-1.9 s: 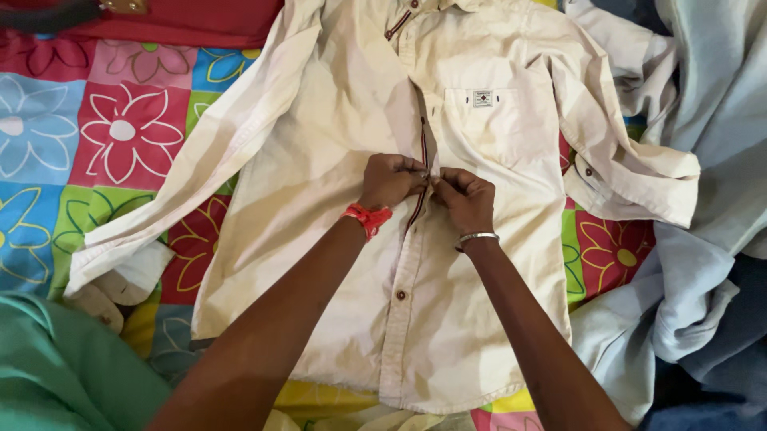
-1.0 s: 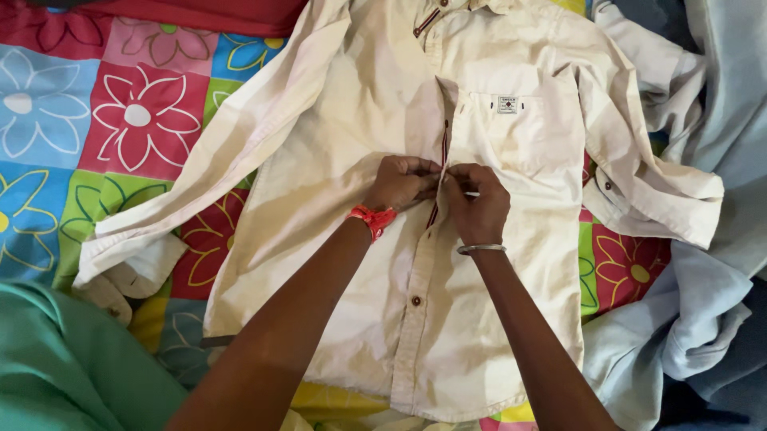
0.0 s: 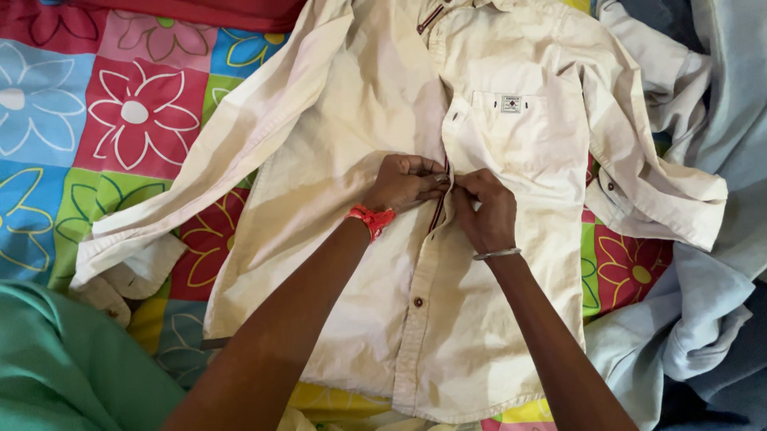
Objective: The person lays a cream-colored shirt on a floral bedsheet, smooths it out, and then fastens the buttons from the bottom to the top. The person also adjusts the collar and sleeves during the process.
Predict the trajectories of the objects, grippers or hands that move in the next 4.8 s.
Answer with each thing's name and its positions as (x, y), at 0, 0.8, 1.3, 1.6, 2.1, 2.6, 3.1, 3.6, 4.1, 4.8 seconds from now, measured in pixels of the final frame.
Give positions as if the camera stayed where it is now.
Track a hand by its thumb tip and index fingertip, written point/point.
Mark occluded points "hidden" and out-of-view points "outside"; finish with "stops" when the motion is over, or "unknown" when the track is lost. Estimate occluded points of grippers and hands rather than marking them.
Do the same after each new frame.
left hand: (440, 174)/(444, 174) (442, 177)/(444, 177) (437, 180)/(440, 173) (441, 176)/(441, 174) (444, 174)/(437, 174) (439, 172)/(430, 156) (435, 173)/(425, 151) stops
right hand: (459, 191)/(456, 183) (455, 189)/(456, 180) (456, 184)/(453, 176) (452, 187)/(453, 181) (444, 188)/(455, 186) (451, 185)/(456, 180) (451, 187)/(454, 179) (451, 187)/(454, 174) (448, 186)/(448, 171) (437, 202)/(449, 173)

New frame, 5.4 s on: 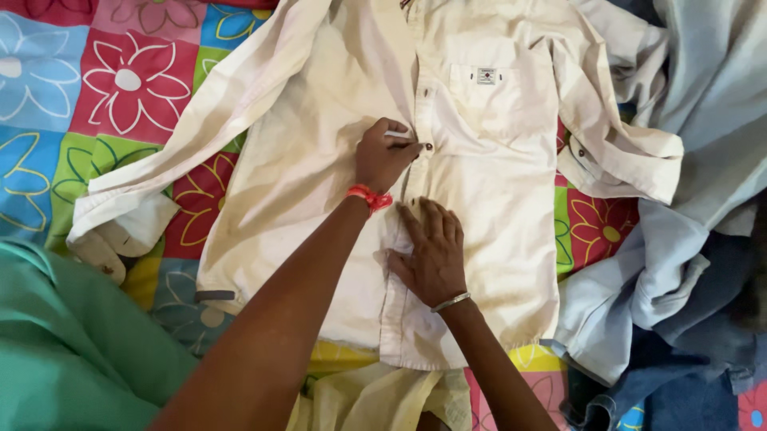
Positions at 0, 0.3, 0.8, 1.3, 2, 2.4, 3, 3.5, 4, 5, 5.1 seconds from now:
cream long-sleeved button-up shirt: (409, 146) (415, 149) (414, 146) (405, 152) (395, 194) (396, 186) (398, 184) (404, 175) stops
left hand: (421, 146)/(406, 133) (394, 182)/(393, 160) (334, 193)/(310, 148) (275, 189)/(288, 167) (408, 203)/(419, 176) (368, 139)/(350, 124) (383, 81)/(381, 67) (431, 37)/(425, 18) (424, 138)/(421, 135) (409, 117)/(413, 123) (409, 115)/(410, 122)
right hand: (386, 252)/(403, 200) (402, 261)/(421, 216) (479, 248)/(523, 218) (508, 257)/(509, 228) (423, 218)/(429, 179) (420, 189)/(428, 166) (408, 156)/(422, 149) (456, 146)/(440, 140) (432, 180)/(429, 151) (501, 160)/(506, 150) (430, 165)/(454, 156)

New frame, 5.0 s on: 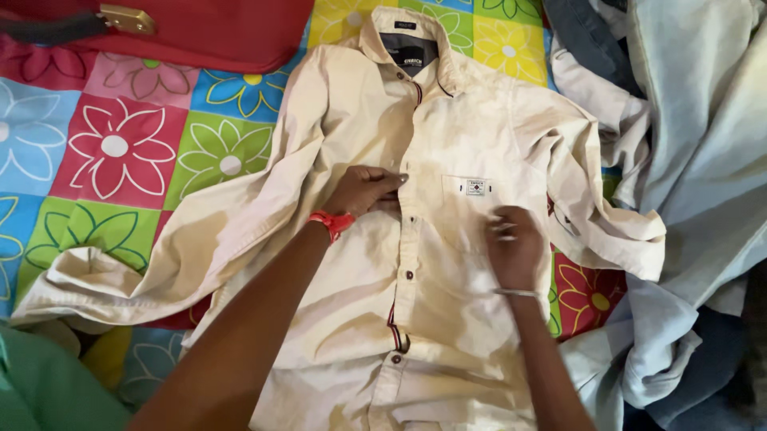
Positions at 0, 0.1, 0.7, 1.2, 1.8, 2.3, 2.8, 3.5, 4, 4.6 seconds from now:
left hand: (400, 179)/(404, 183) (400, 176)/(401, 181) (411, 204)/(404, 194) (407, 205)/(404, 188) (415, 220)/(405, 210) (418, 214)/(408, 210) (410, 222)/(415, 213) (413, 217)/(409, 215) (411, 212)/(405, 207) (412, 214)/(405, 201)
right hand: (491, 221)/(495, 212) (421, 226)/(444, 218) (414, 222)/(424, 218) (412, 226)/(420, 225) (426, 220)/(426, 220) (425, 221)/(425, 217) (425, 223)/(425, 223) (418, 224)/(420, 222) (422, 224)/(424, 221) (427, 224)/(423, 217)

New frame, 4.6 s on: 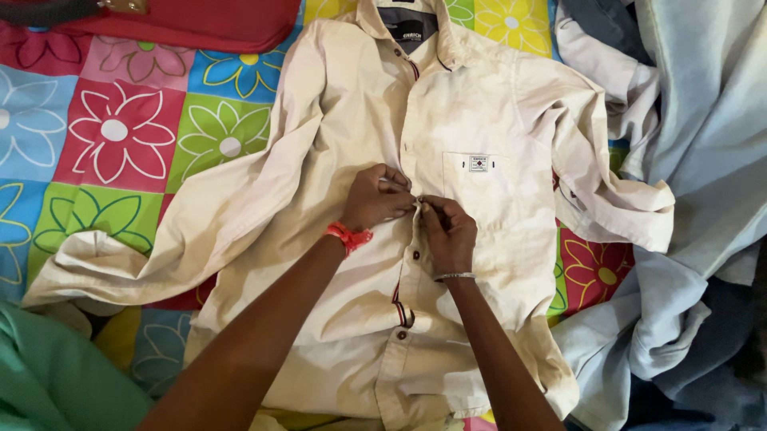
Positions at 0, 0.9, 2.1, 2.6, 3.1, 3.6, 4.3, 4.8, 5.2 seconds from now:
cream long-sleeved button-up shirt: (401, 214) (399, 213) (402, 211) (399, 209) (395, 212) (397, 219) (394, 241) (400, 239) (403, 241)
left hand: (411, 198)/(404, 184) (413, 200)/(402, 175) (408, 214)/(414, 195) (400, 221)/(411, 188) (339, 230)/(330, 180) (308, 226)/(305, 203) (328, 226)/(324, 179) (273, 172)/(263, 134) (414, 212)/(401, 169)
right hand: (426, 207)/(423, 201) (422, 205)/(419, 193) (421, 201)/(425, 196) (421, 216)/(432, 193) (460, 225)/(497, 198) (498, 238)/(509, 217) (420, 232)/(439, 195) (415, 234)/(436, 197) (415, 235)/(437, 197)

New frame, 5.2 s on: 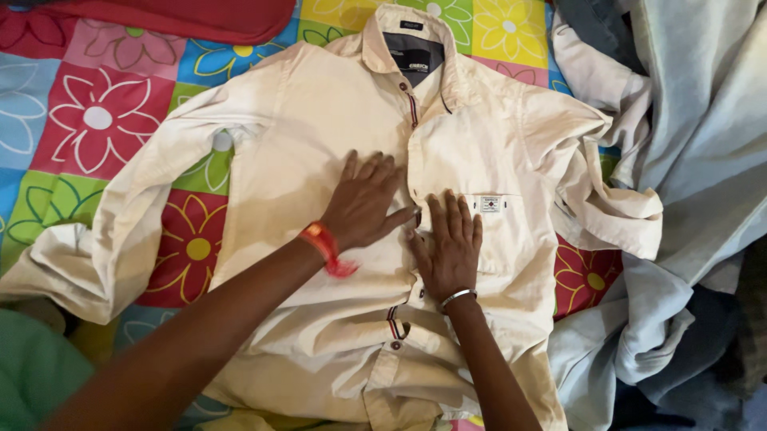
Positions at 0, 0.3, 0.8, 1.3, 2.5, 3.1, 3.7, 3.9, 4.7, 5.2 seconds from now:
left hand: (410, 210)/(398, 167) (415, 186)/(404, 129) (420, 154)/(408, 124) (420, 172)/(412, 168) (406, 186)/(401, 182) (408, 186)/(410, 181) (409, 180)/(404, 175) (406, 176)/(401, 174) (403, 180)/(398, 171) (406, 183)/(397, 169)
right hand: (410, 234)/(434, 196) (410, 238)/(433, 199) (411, 239)/(433, 200) (403, 236)/(434, 192) (419, 191)/(428, 187) (419, 189)/(422, 187) (412, 186)/(416, 183) (411, 189)/(417, 186) (418, 190)/(417, 182) (415, 194)/(414, 178)

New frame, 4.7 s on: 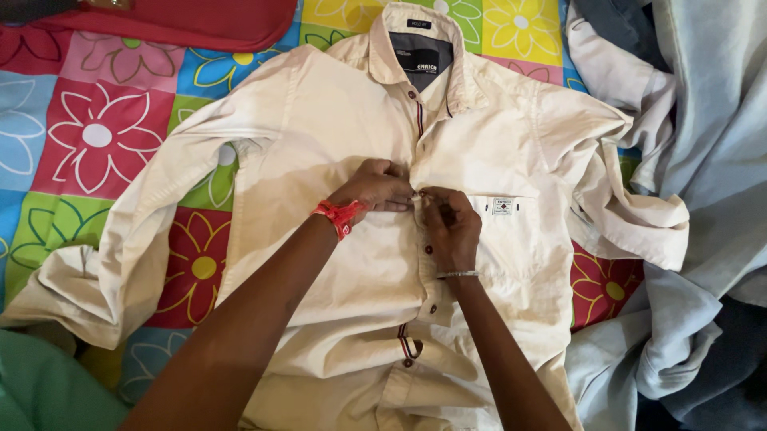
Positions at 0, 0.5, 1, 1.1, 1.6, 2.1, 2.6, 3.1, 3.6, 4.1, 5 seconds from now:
cream long-sleeved button-up shirt: (409, 244) (406, 245) (407, 247) (407, 246) (407, 248) (408, 247) (407, 243) (412, 248) (412, 244) (411, 248) (403, 284)
left hand: (412, 190)/(407, 181) (416, 194)/(406, 178) (411, 195)/(401, 184) (409, 197)/(399, 184) (410, 195)/(401, 188) (414, 198)/(402, 189) (415, 187)/(410, 175) (434, 197)/(420, 166) (434, 126)/(428, 121) (402, 242)/(396, 200) (407, 312)/(398, 295)
right hand: (428, 202)/(426, 193) (425, 207)/(423, 189) (426, 201)/(426, 190) (427, 202)/(425, 189) (410, 207)/(418, 188) (430, 198)/(428, 199) (432, 208)/(431, 195) (500, 225)/(529, 204) (499, 228)/(527, 207) (470, 245)/(500, 213) (432, 319)/(425, 297)

